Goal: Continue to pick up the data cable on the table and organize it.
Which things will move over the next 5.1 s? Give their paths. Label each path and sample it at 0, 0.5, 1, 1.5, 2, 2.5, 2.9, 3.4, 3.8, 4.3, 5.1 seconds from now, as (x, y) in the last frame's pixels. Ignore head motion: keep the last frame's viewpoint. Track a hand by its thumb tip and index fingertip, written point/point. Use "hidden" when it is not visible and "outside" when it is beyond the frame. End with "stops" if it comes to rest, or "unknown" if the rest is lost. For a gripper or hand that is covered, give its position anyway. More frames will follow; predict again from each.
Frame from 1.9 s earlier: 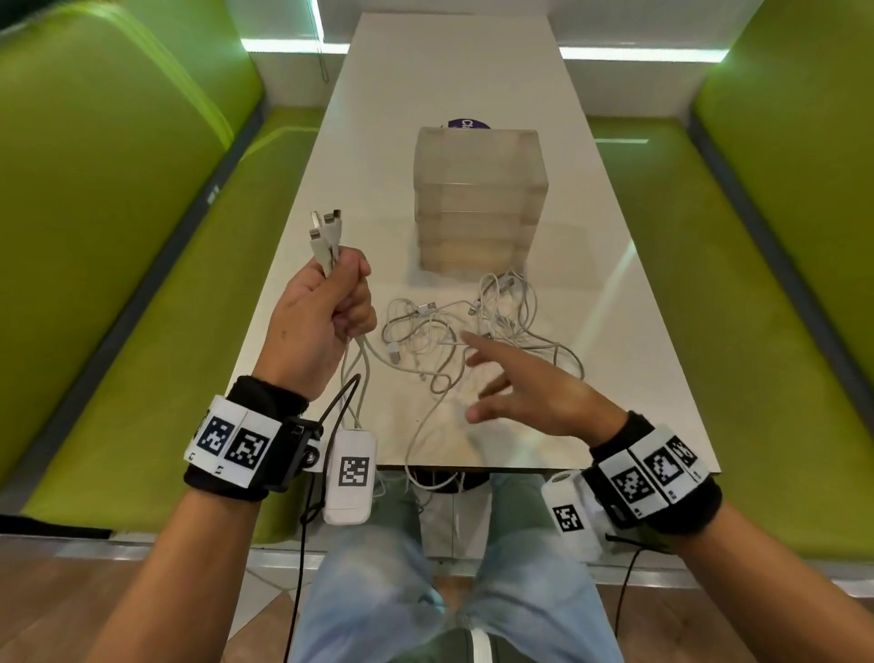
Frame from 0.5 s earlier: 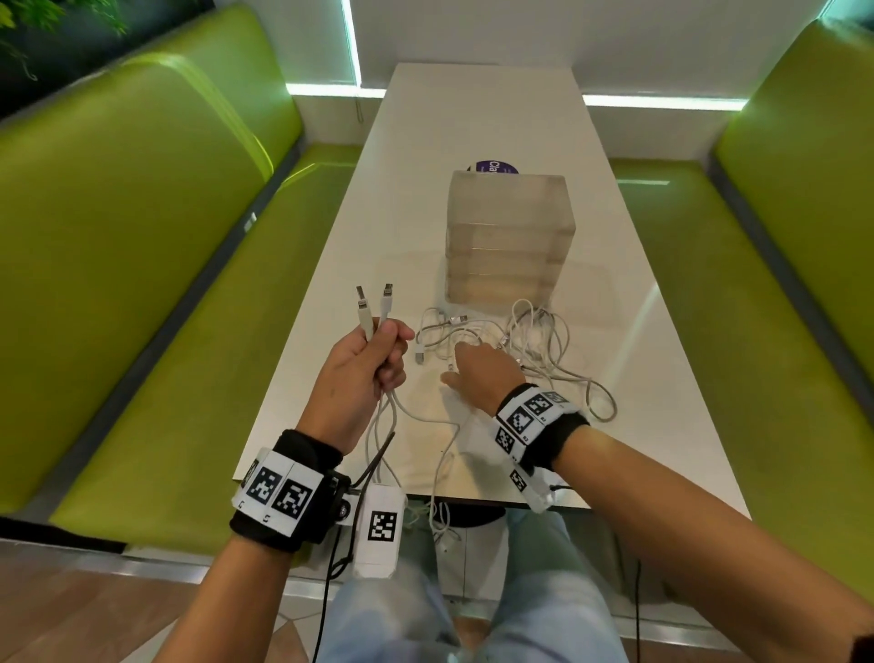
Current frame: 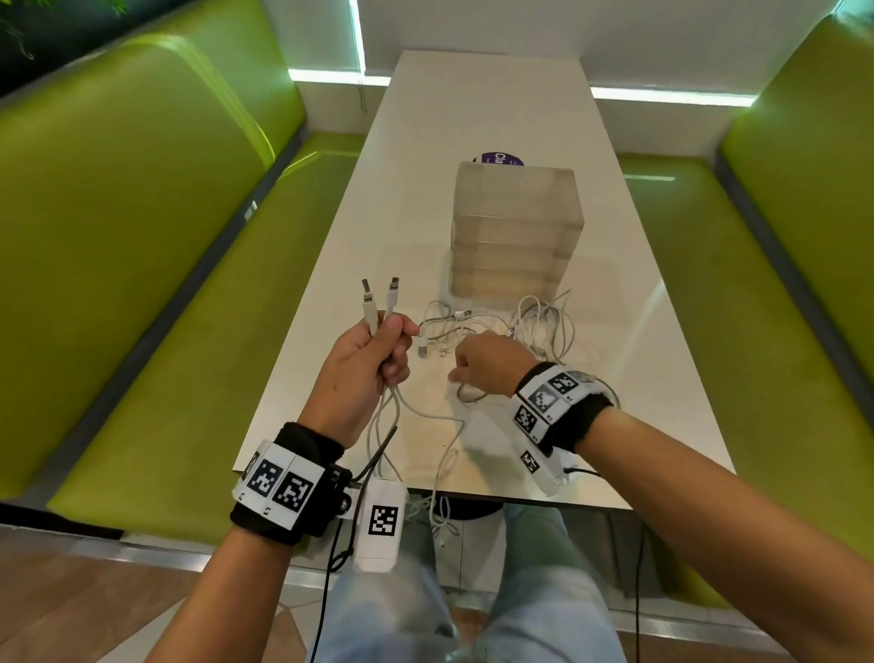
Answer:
bundle of white data cables: (380, 331) (388, 332) (385, 327) (372, 341) (347, 354) (352, 354) (413, 348) (368, 309) (307, 317) (397, 310) (309, 299)
white data cable: (462, 342) (469, 329) (503, 345) (464, 406) (440, 417) (439, 407) (485, 392) (471, 402) (453, 331) (450, 350) (435, 326)
left hand: (395, 316)/(415, 334) (401, 320)/(421, 336) (395, 310)/(414, 329) (383, 325)/(402, 345) (358, 338)/(379, 359) (362, 340)/(383, 358) (426, 337)/(453, 350) (382, 304)/(400, 320) (320, 299)/(345, 320) (418, 298)/(427, 321) (333, 274)/(346, 302)
right hand: (451, 378)/(466, 374) (496, 324)/(475, 330) (522, 302)/(518, 306) (487, 436)/(463, 417) (432, 383)/(420, 391) (418, 389)/(414, 385) (470, 334)/(458, 338) (471, 400)/(448, 387) (498, 351)/(489, 369) (459, 358)/(461, 379) (486, 353)/(474, 356)

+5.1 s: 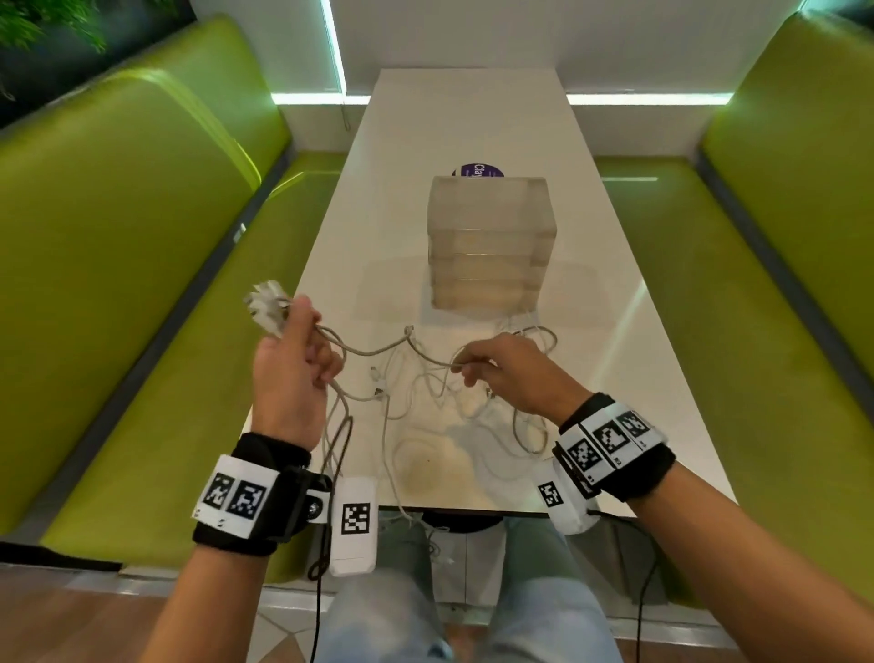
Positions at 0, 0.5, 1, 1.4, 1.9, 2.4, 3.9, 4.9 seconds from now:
bundle of white data cables: (279, 323) (385, 334) (267, 314) (434, 344) (261, 312) (439, 343) (326, 334) (339, 329)
white data cable: (410, 342) (431, 350) (400, 318) (457, 378) (389, 313) (479, 395) (441, 421) (425, 461)
left hand: (302, 297)/(316, 324) (404, 314)/(419, 343) (290, 288)/(308, 309) (465, 345)/(449, 368) (295, 296)/(299, 321) (470, 342)/(454, 370) (346, 326)/(360, 343) (358, 317)/(372, 340)
right hand: (464, 365)/(454, 369) (455, 354)/(447, 361) (495, 326)/(479, 337) (462, 335)/(454, 337) (504, 322)/(494, 333) (466, 335)/(461, 338) (444, 487)/(451, 474) (439, 517)/(435, 520)

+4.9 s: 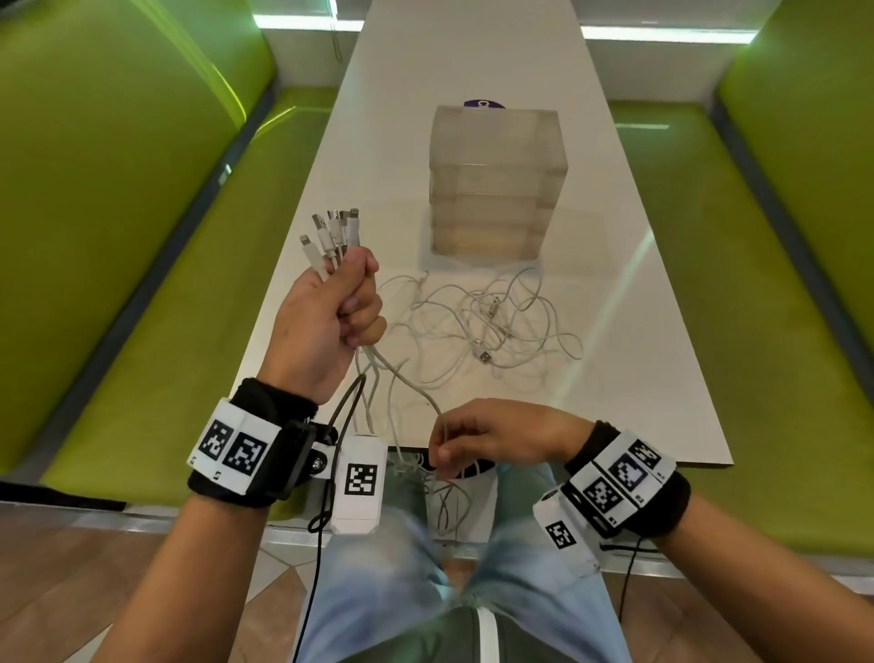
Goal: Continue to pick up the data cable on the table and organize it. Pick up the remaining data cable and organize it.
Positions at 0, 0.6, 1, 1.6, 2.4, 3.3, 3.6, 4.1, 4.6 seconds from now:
bundle of white data cables: (337, 260) (364, 276) (400, 282) (429, 287) (253, 241) (276, 235) (367, 263) (304, 229) (305, 245)
white data cable: (489, 321) (494, 311) (480, 315) (473, 313) (409, 293) (417, 252) (442, 267) (418, 253) (421, 311)
left hand: (357, 249)/(372, 273) (382, 282)/(393, 281) (412, 289)/(429, 291) (441, 294)/(465, 299) (272, 236)/(286, 244) (316, 219)/(313, 219) (397, 252)/(397, 273) (335, 221)/(335, 237) (332, 241)/(330, 268)
right hand: (439, 455)/(434, 459) (495, 339)/(499, 340) (490, 317)/(484, 310) (452, 259)/(466, 251) (456, 308)/(461, 315) (501, 296)/(498, 310) (473, 286)/(466, 297) (479, 290)/(481, 305) (477, 284)/(470, 287)

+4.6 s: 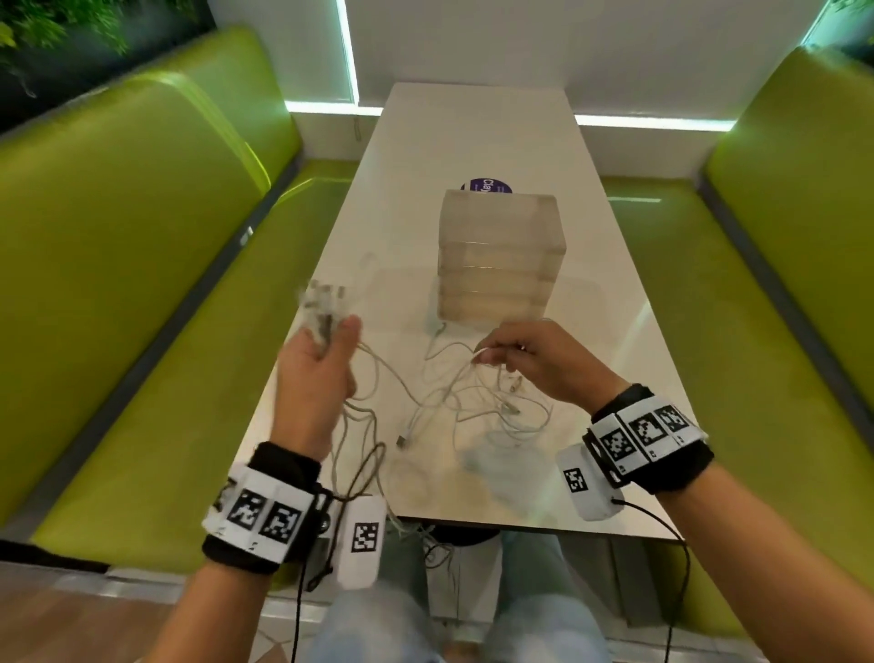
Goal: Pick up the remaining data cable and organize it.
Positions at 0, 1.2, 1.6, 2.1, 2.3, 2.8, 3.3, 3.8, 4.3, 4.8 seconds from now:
bundle of white data cables: (324, 321) (313, 316) (374, 345) (395, 352) (385, 346) (355, 334) (335, 328) (338, 323) (364, 333) (404, 367)
white data cable: (430, 390) (414, 309) (473, 287) (493, 371) (488, 396) (472, 463) (444, 556) hidden hidden hidden
white data cable: hidden (521, 401) (521, 401) (521, 401) (521, 401) (521, 401) (521, 401) (521, 401) (518, 412) (499, 405)
left hand: (348, 317)/(345, 343) (339, 313)/(332, 353) (393, 347)/(378, 383) (423, 359)/(428, 369) (403, 348)/(419, 370) (373, 334)/(394, 353) (354, 327)/(372, 343) (358, 323)/(374, 342) (382, 335)/(395, 356) (419, 366)/(431, 392)
right hand: (482, 356)/(475, 358) (508, 339)/(500, 348) (491, 353)/(479, 352) (468, 403)/(459, 399) (457, 426)/(446, 415) (448, 491)/(441, 485) (478, 574)/(427, 528) (492, 500)/(477, 501) (508, 453)/(516, 440) (532, 407)/(520, 404)

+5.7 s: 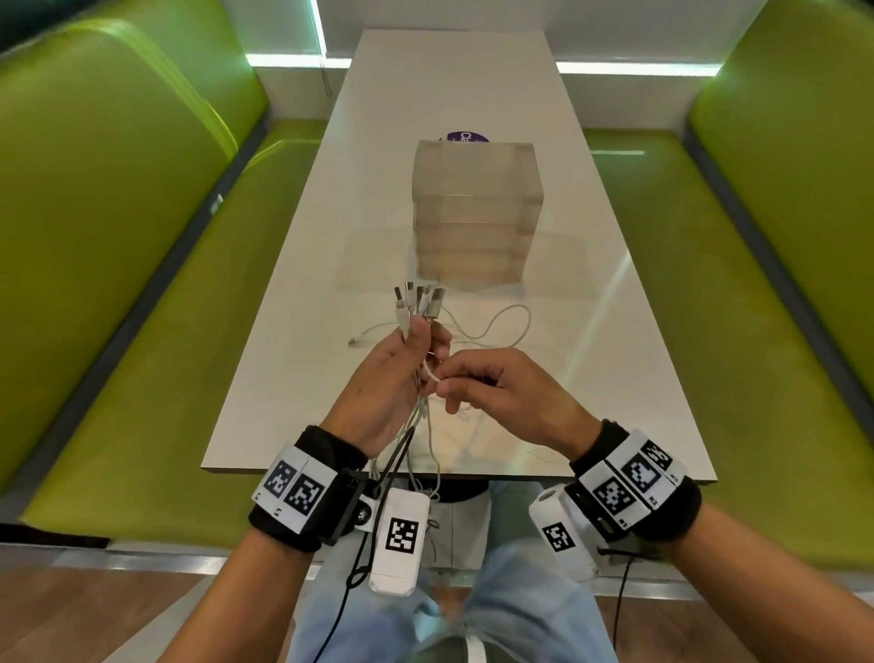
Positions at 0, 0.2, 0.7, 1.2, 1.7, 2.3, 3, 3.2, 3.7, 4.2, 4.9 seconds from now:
bundle of white data cables: (415, 321) (400, 317) (232, 270) (410, 328) (327, 291) (352, 288) (320, 306) (287, 316) (277, 333) (313, 326) (194, 295)
white data cable: (434, 376) (430, 379) (451, 336) (466, 371) (421, 488) hidden hidden hidden hidden hidden hidden
white data cable: (481, 331) (481, 331) (481, 331) (481, 331) (481, 331) (481, 331) (481, 331) (481, 331) (386, 336) (389, 375) (403, 368)
left hand: (429, 317)/(451, 341) (414, 318)/(430, 335) (233, 252)/(263, 278) (441, 337)/(430, 356) (347, 288)/(360, 309) (360, 280)/(377, 306) (325, 288)/(332, 322) (294, 302)/(301, 336) (294, 325)/(307, 336) (327, 318)/(347, 315) (212, 287)/(219, 291)
right hand: (439, 385)/(426, 388) (431, 385)/(436, 404) (523, 330)/(520, 360) (459, 333)/(457, 354) (465, 499)/(459, 497) (375, 404)/(370, 423) (385, 396)/(374, 415) (401, 321)/(399, 325) (379, 329)/(379, 335) (355, 339)/(356, 353) (428, 374)/(432, 387)

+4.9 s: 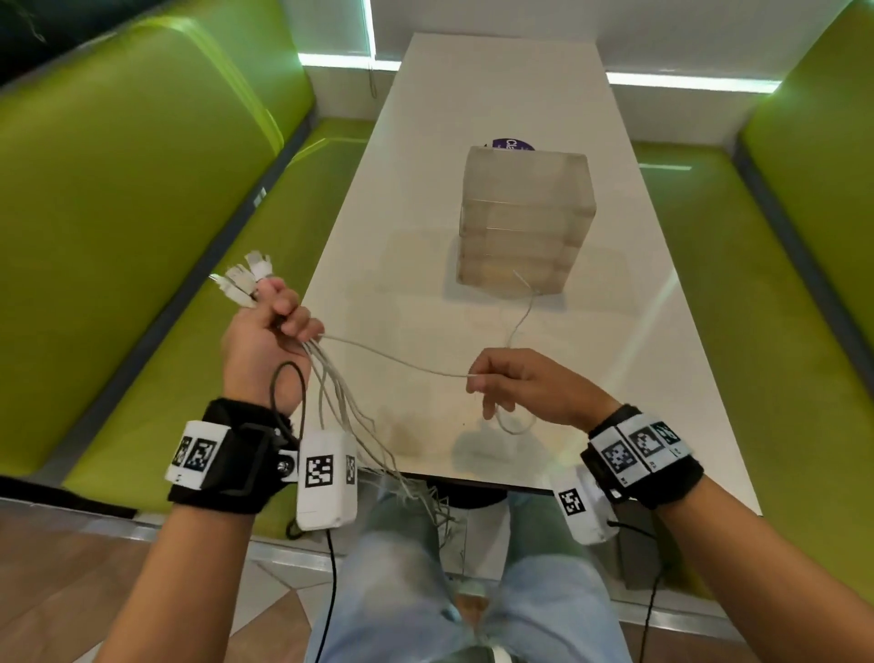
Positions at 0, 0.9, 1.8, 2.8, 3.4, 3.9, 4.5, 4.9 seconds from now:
bundle of white data cables: (254, 287) (327, 309) (345, 319) (338, 328) (410, 359) (389, 352) (409, 364) (424, 374)
white data cable: (457, 375) (472, 413) (461, 363) (463, 353) (484, 378) (465, 394) (501, 424) (499, 444)
left hand: (270, 280)/(278, 285) (340, 299)/(356, 316) (369, 315)/(373, 340) (364, 324)/(361, 347) (437, 368)/(431, 386) (417, 357)/(404, 378) (436, 377)/(421, 396) (467, 407)/(454, 392)
right hand: (471, 381)/(473, 395) (472, 401)/(471, 431) (451, 421)/(449, 444) (485, 371)/(472, 376) (462, 377)/(459, 370) (455, 459)/(457, 457) (501, 418)/(483, 389) (468, 414)/(456, 377)

